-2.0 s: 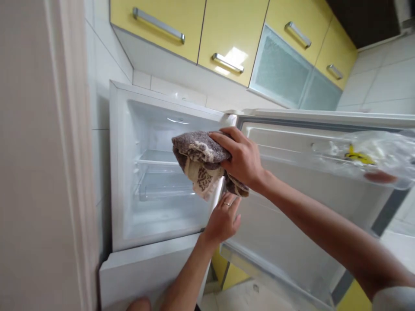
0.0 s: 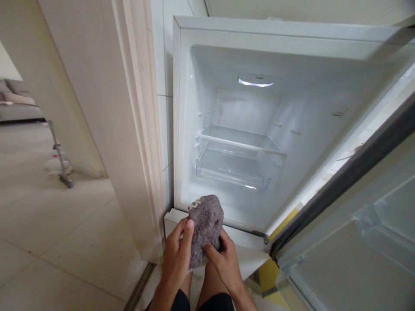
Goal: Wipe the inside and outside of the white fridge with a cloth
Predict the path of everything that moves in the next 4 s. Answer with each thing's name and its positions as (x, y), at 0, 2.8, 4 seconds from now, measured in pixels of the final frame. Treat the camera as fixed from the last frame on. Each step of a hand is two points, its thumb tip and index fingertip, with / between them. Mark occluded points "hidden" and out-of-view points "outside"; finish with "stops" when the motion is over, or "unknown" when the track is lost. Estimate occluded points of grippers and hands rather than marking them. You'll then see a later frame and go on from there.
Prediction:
purple-gray and cream patterned cloth: (205, 226) hidden (205, 193)
right hand: (205, 243)/(204, 228) (231, 241)/(227, 238) (231, 235)/(229, 234)

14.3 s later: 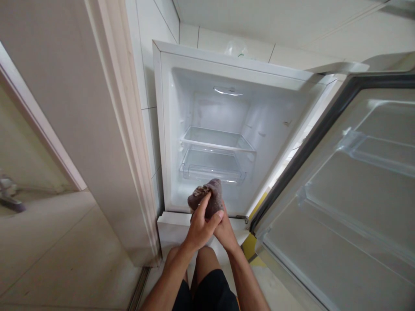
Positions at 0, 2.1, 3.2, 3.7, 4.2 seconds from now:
purple-gray and cream patterned cloth: (207, 196) (198, 205) (225, 161) (200, 163) (198, 159)
left hand: (218, 210)/(210, 192) (186, 226)/(190, 215) (198, 177)/(202, 168) (196, 172)/(199, 166) (200, 171)/(199, 166)
right hand: (204, 218)/(212, 195) (192, 225)/(210, 198) (226, 159)/(228, 154) (198, 162)/(198, 158) (196, 154)/(194, 153)

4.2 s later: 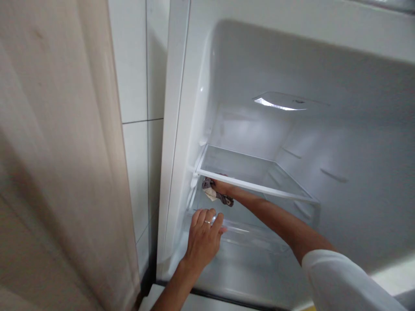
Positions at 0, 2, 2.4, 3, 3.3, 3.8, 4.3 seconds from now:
purple-gray and cream patterned cloth: (215, 190) hidden hidden (238, 166) (263, 174) (275, 186) (293, 212)

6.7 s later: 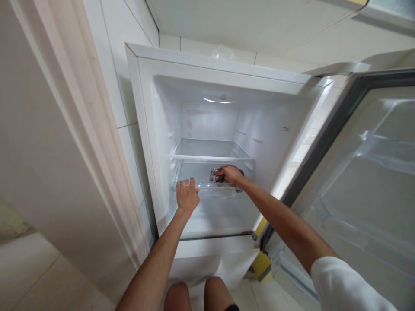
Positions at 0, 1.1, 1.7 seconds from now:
purple-gray and cream patterned cloth: (224, 177) (235, 181) (225, 186)
left hand: (197, 189)/(193, 179) (197, 188)/(194, 183) (225, 211)/(224, 189)
right hand: (222, 178)/(215, 177) (241, 176)/(240, 172) (234, 185)/(235, 175)

